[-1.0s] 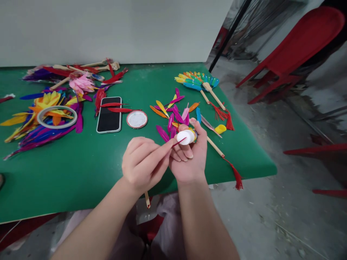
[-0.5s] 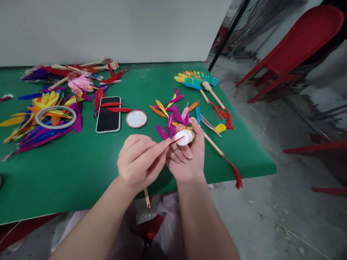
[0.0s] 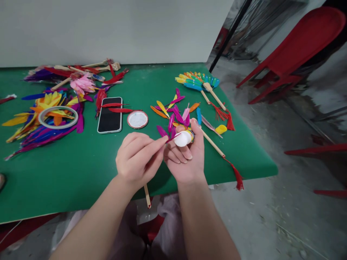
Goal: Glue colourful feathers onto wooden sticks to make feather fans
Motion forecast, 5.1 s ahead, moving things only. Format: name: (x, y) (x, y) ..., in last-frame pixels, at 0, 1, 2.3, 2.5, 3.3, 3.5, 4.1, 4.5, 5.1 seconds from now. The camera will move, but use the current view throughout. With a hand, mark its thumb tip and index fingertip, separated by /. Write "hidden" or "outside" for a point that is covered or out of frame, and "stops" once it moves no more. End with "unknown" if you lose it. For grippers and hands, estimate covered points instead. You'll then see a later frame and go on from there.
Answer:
yellow and white glue stick: (186, 137) (201, 134) (183, 136) stops
dark red feather: (169, 141) (143, 133) (165, 142) (164, 141) (167, 144) (164, 144) (164, 145) (162, 146) (159, 141)
left hand: (162, 146)/(169, 140) (145, 137)/(148, 131) (160, 148)/(165, 143) (160, 149)/(166, 143) (160, 147)/(166, 142) (159, 147)/(165, 142) (157, 148)/(164, 144) (157, 148)/(163, 144) (153, 145)/(160, 141)
right hand: (190, 122)/(187, 131) (196, 128)/(191, 127) (191, 118)/(184, 141) (191, 117)/(184, 141) (187, 118)/(182, 141) (188, 118)/(181, 141) (183, 121)/(181, 142) (181, 122)/(181, 144) (179, 122)/(180, 147)

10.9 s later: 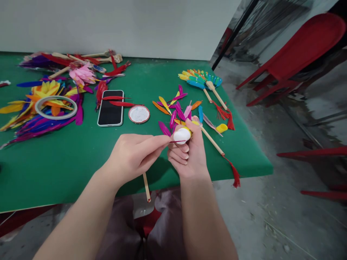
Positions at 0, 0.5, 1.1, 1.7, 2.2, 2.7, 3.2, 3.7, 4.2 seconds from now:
yellow and white glue stick: (183, 133) (184, 133) (184, 132) (200, 129) (210, 131) (197, 132) (196, 133) stops
dark red feather: (173, 142) (167, 136) (171, 143) (159, 138) (156, 140) (173, 144) (175, 145) (186, 148) (181, 143)
left hand: (161, 144)/(169, 140) (159, 141)/(166, 136) (163, 144)/(169, 141) (158, 141)/(163, 136) (157, 142)/(165, 138) (170, 146)/(176, 145) (171, 148)/(178, 143) (173, 150)/(180, 147) (169, 146)/(176, 140)
right hand: (185, 116)/(187, 139) (183, 119)/(183, 138) (184, 118)/(186, 139) (199, 119)/(190, 125) (207, 120)/(199, 133) (200, 116)/(191, 135) (203, 112)/(190, 135) (201, 113)/(189, 135) (199, 115)/(191, 134)

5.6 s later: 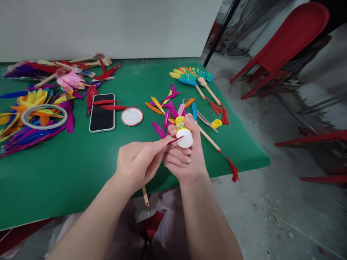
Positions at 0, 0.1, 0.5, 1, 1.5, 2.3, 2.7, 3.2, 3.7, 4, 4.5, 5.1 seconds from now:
left hand: (162, 146)/(170, 139) (163, 146)/(170, 139) (162, 146)/(170, 138) (160, 145)/(167, 141) (162, 147)/(169, 141) (164, 147)/(169, 144) (163, 148)/(168, 145) (164, 147)/(169, 143) (167, 150)/(171, 148) (162, 146)/(167, 144) (165, 148)/(168, 146) (164, 147)/(169, 143)

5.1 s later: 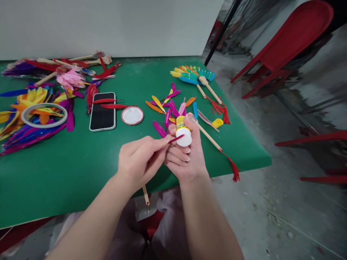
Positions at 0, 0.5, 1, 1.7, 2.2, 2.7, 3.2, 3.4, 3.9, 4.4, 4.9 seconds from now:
yellow and white glue stick: (183, 130) (183, 130) (182, 131) (182, 130) (181, 131) (181, 131) (187, 124) (184, 126) (180, 128) (176, 128) (176, 128)
dark red feather: (172, 141) (171, 140) (173, 142) (173, 142) (172, 141) (175, 146) (144, 138) (146, 140) (151, 138) stops
left hand: (165, 146)/(170, 142) (163, 145)/(169, 140) (164, 146)/(172, 142) (164, 147)/(170, 143) (163, 146)/(169, 141) (166, 149)/(171, 147) (151, 138)/(154, 133) (152, 140)/(156, 136) (155, 140)/(160, 139) (152, 140)/(157, 135) (153, 140)/(157, 135)
right hand: (187, 114)/(179, 132) (187, 113)/(179, 131) (185, 114)/(179, 131) (182, 118)/(180, 133) (181, 119)/(179, 134) (182, 117)/(179, 133) (201, 115)/(187, 115) (197, 116)/(182, 113) (192, 119)/(177, 117) (187, 119)/(174, 117) (189, 118)/(175, 118)

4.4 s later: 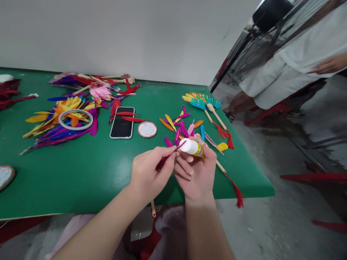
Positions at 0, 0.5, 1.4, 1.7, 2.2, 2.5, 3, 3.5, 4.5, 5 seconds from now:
yellow and white glue stick: (192, 148) (193, 148) (193, 147) (193, 147) (190, 148) (186, 149) (187, 149) (186, 150) (183, 150) (181, 150)
left hand: (173, 155)/(177, 151) (173, 155)/(177, 152) (171, 153)/(177, 149) (167, 151)/(173, 148) (168, 152)/(172, 154) (170, 153)/(172, 157) (171, 155)/(171, 162) (170, 154)/(170, 159) (168, 154)/(168, 160) (167, 153)/(166, 159)
right hand: (203, 143)/(192, 139) (204, 142)/(193, 141) (203, 142)/(193, 140) (203, 142)/(193, 140) (200, 142)/(190, 141) (197, 143)/(186, 142) (196, 143)/(186, 142) (195, 143)/(186, 143) (192, 143)/(183, 146) (189, 143)/(179, 146)

